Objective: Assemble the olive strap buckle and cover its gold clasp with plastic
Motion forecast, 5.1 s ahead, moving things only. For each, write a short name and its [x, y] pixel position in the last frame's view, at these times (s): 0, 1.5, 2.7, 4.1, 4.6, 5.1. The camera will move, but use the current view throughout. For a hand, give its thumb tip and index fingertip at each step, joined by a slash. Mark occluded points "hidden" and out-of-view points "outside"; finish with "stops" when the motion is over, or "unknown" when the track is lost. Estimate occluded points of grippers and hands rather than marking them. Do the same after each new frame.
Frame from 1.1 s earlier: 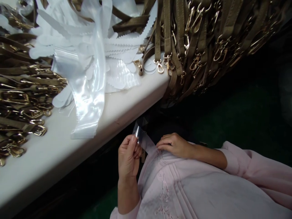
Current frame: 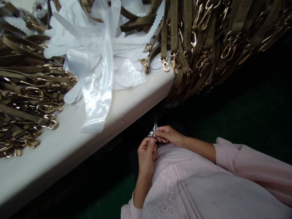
olive strap with gold clasp: [151, 140] [150, 139] [151, 141] [155, 147] stops
small clear plastic sleeve: [154, 131] [146, 130] [162, 131] [156, 134] [156, 133] [156, 136]
left hand: [152, 139]/[154, 142] [150, 142]/[145, 139] [154, 147]/[156, 143] [156, 145]/[159, 149] [154, 144]/[157, 148] [156, 148]/[158, 149]
right hand: [155, 131]/[156, 137] [225, 215]/[219, 214] [161, 132]/[166, 136] [157, 136]/[154, 139] [156, 136]/[155, 140] [154, 143]/[157, 146]

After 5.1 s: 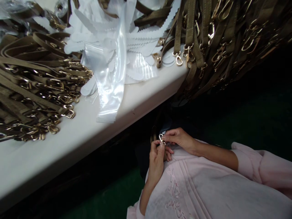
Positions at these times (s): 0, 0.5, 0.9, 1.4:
left hand: [163, 143]/[165, 145] [162, 144]/[158, 140] [161, 144]/[160, 144] [162, 145]/[162, 142]
right hand: [161, 138]/[164, 142] [162, 143]/[164, 151] [162, 147]/[168, 151] [161, 142]/[160, 140]

